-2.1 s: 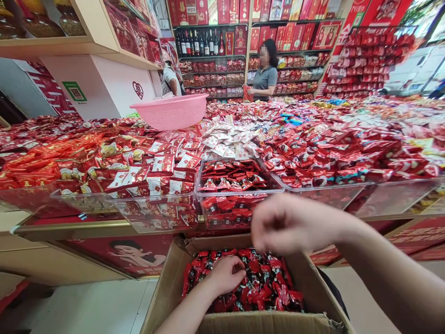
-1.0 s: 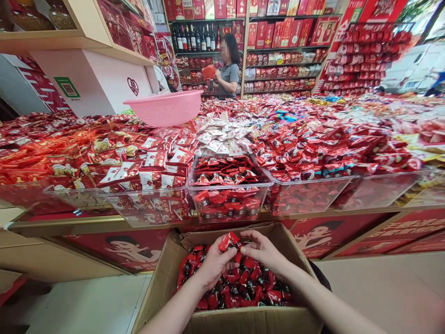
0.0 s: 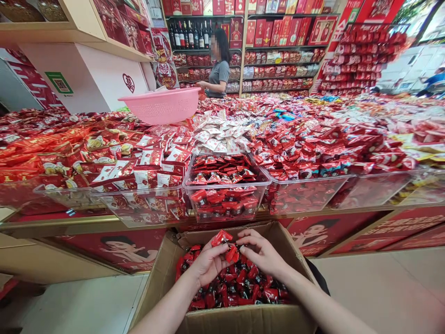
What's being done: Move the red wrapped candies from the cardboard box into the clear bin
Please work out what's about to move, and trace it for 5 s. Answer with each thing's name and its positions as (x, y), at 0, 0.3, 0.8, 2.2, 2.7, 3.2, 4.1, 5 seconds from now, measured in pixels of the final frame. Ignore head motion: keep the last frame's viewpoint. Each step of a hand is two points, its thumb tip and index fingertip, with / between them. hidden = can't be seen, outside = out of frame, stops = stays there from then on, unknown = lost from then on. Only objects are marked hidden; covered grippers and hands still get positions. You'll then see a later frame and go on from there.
red wrapped candy: hidden (253, 239) (246, 176) hidden hidden hidden hidden hidden
right hand: (243, 248)/(237, 244) (251, 241)/(249, 237) (251, 178)/(246, 181) (235, 174)/(234, 176) (244, 194)/(250, 190) (252, 175)/(245, 179) (251, 181)/(248, 183) (255, 179)/(256, 181)

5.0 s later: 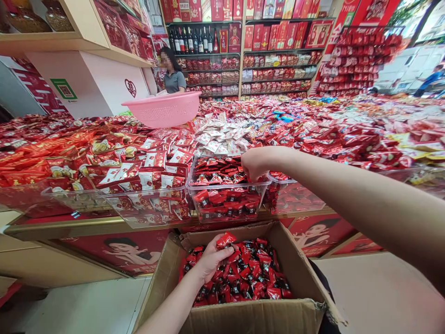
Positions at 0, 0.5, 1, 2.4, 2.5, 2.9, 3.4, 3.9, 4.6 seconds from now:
red and black wrapped candy: hidden hidden hidden (256, 176) (245, 166) (236, 178) hidden hidden hidden
left hand: (234, 248)/(232, 239) (234, 248)/(231, 239) (235, 251)/(231, 239) (226, 236)/(229, 235) (226, 237)/(228, 235) (229, 240)/(229, 239) (230, 241)/(231, 241) (232, 243)/(233, 242) (233, 244)/(233, 243)
right hand: (256, 179)/(256, 181) (248, 195)/(252, 191) (243, 241)/(240, 246) (274, 171)/(263, 168) (258, 159)/(248, 161) (246, 180)/(239, 182) (244, 180)/(238, 184) (244, 179)/(240, 180) (242, 184)/(239, 187)

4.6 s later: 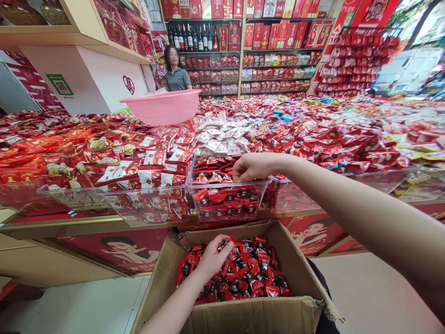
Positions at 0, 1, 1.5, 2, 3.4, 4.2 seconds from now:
right hand: (243, 183)/(239, 186) (243, 182)/(240, 181) (240, 181)/(241, 181) (237, 192)/(242, 186) (224, 187)/(221, 185) (217, 199)/(217, 193)

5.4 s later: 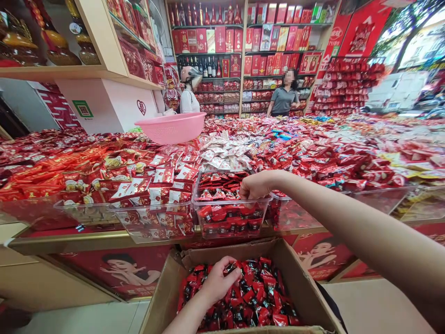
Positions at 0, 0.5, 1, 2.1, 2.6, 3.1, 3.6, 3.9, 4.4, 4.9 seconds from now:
handful of red wrapped candies: (230, 268) (231, 267) (237, 280) (208, 186) hidden hidden hidden hidden hidden hidden
left hand: (240, 269)/(239, 266) (241, 269)/(239, 266) (249, 285)/(250, 280) (214, 187)/(216, 182) (200, 192)/(208, 185) (200, 281)/(209, 276) (224, 311)/(233, 313) (224, 316)/(232, 316) (224, 309)/(230, 310) (223, 306)/(229, 307)
right hand: (249, 209)/(247, 209) (241, 207)/(236, 205) (235, 213)/(232, 209) (239, 194)/(233, 192) (223, 179)/(219, 170) (210, 198)/(207, 200) (210, 202)/(211, 204) (209, 199)/(212, 200) (211, 200)/(212, 199) (212, 202)/(210, 202)

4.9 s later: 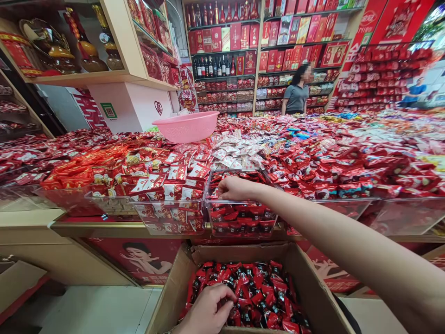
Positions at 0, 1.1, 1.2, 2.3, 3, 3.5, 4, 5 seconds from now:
left hand: (230, 303)/(237, 304) (230, 298)/(236, 298) (230, 297)/(236, 297) (230, 298)/(235, 299) (230, 300)/(236, 300) outside/(236, 289) (229, 296)/(231, 291) (229, 262)/(234, 274)
right hand: (222, 199)/(221, 200) (223, 188)/(220, 189) (222, 188)/(220, 188) (220, 206)/(219, 205) (220, 196)/(224, 197) (257, 315)/(243, 287) (249, 308)/(243, 290) (246, 286)/(237, 281)

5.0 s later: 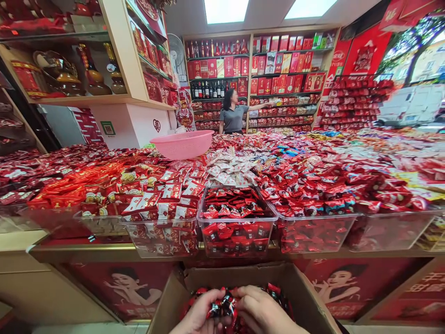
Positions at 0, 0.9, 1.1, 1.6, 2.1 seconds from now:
handful of red wrapped candies: (223, 305) (231, 283) (218, 298) (224, 318) (225, 307)
red and black wrapped candy: hidden hidden (244, 276) (238, 233) (234, 207)
left hand: (225, 288)/(231, 302) (228, 272)/(228, 277) (219, 272)/(227, 282) (226, 333)/(230, 311) (237, 309)/(234, 300)
right hand: (243, 315)/(234, 310) (259, 306)/(245, 292) (265, 285)/(253, 272) (239, 201)/(242, 202) (234, 208)/(241, 207)

